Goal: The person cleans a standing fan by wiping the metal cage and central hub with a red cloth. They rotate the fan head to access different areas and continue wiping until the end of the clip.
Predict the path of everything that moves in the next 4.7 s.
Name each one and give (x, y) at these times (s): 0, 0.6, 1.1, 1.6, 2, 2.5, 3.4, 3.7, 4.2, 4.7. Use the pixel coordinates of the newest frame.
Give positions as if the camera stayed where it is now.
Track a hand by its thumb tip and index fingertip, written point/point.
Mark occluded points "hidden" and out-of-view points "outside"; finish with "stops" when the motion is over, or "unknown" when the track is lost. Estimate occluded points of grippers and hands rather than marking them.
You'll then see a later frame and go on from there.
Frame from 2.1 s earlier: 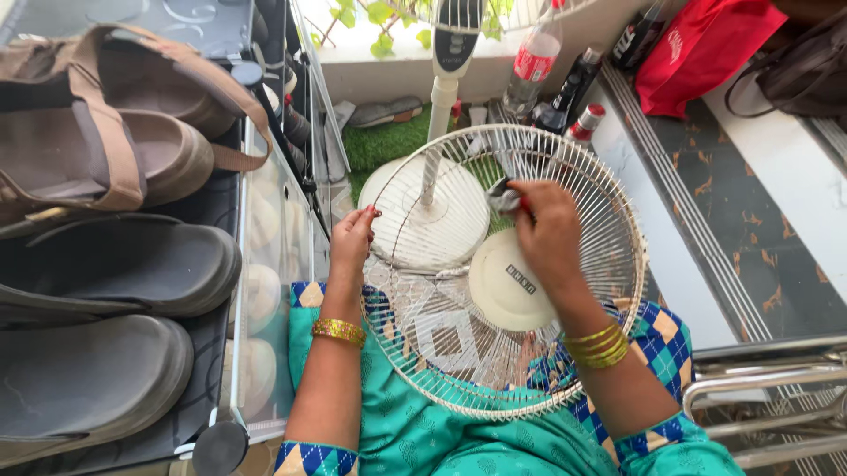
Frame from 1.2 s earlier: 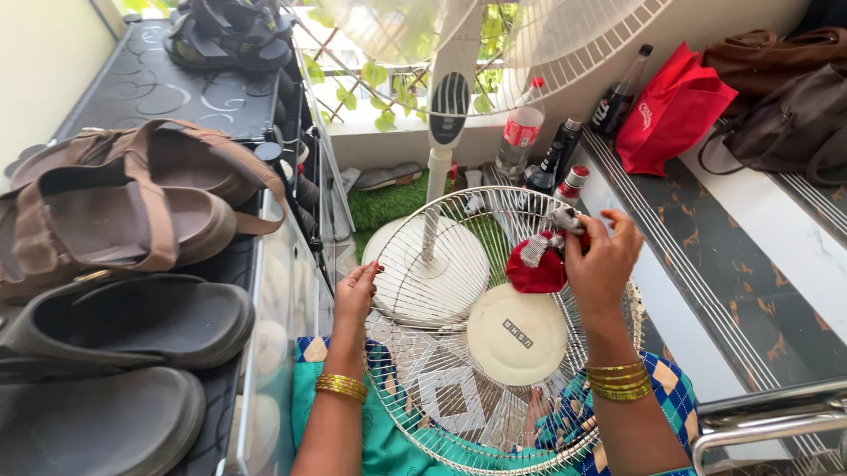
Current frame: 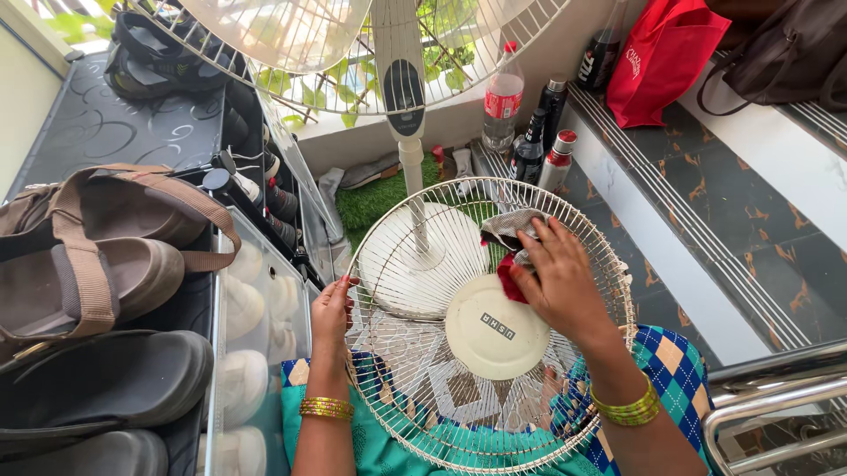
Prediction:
red and grey cloth: (513, 247) (493, 213) (372, 247) (371, 237) (461, 197) (391, 219) (575, 238) (549, 231) (520, 243) (569, 234)
right hand: (518, 270)/(522, 232) (491, 248)/(484, 216) (377, 276)/(368, 233) (392, 249)/(376, 227) (462, 206)/(453, 184) (396, 223)/(385, 209) (584, 215)/(583, 195) (535, 234)/(556, 223) (524, 258)/(527, 224) (572, 235)/(577, 215)

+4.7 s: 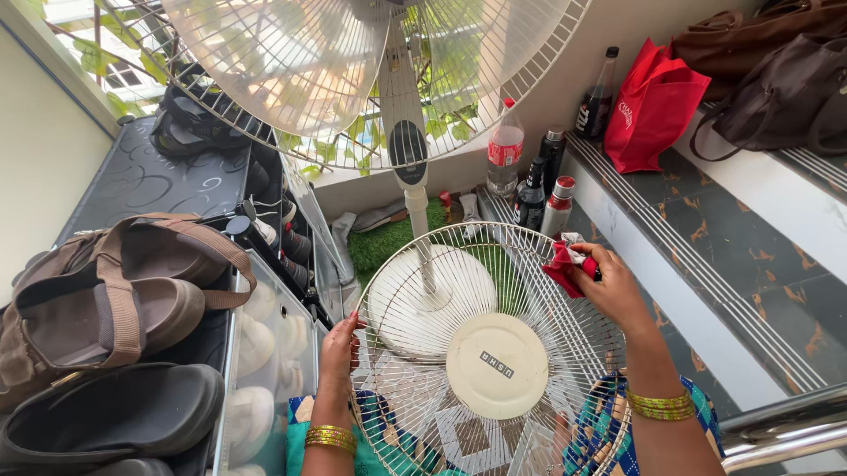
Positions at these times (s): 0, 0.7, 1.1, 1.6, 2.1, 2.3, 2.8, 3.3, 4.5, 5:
red and grey cloth: (568, 266) (570, 262) (558, 261) (484, 235) (421, 246) (462, 228) (542, 215) (495, 236) (546, 251) (567, 278)
right hand: (569, 267)/(574, 248) (575, 273)/(582, 241) (567, 266)/(573, 242) (497, 233)/(497, 214) (425, 239)/(425, 228) (469, 226)/(467, 215) (554, 214)/(543, 194) (479, 219)/(482, 216) (543, 230)/(538, 218) (571, 271)/(569, 257)

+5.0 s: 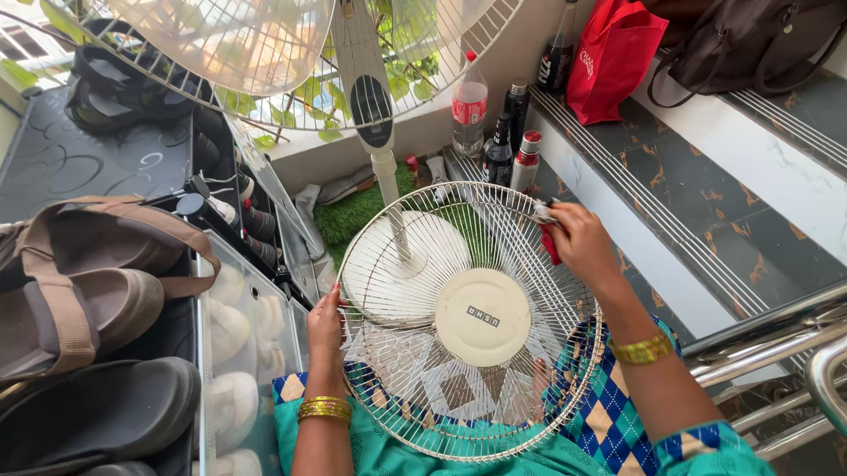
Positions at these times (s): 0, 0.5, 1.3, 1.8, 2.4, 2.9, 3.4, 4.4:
white wire fan grille: (475, 319) (467, 313) (469, 317) (472, 309) (470, 315) (464, 303) stops
red and grey cloth: (548, 231) (530, 207) (585, 270) (609, 247) (587, 263) (487, 232) (464, 191) (449, 221)
left hand: (333, 287)/(343, 303) (325, 284)/(334, 303) (328, 287)/(336, 307) (321, 288)/(335, 307) (321, 289)/(336, 303) (310, 290)/(328, 303) stops
right hand: (551, 224)/(549, 211) (534, 193)/(533, 187) (587, 277)/(594, 276) (608, 253)/(612, 240) (584, 286)/(597, 255) (478, 246)/(481, 201) (459, 196)/(456, 168) (447, 202)/(441, 191)

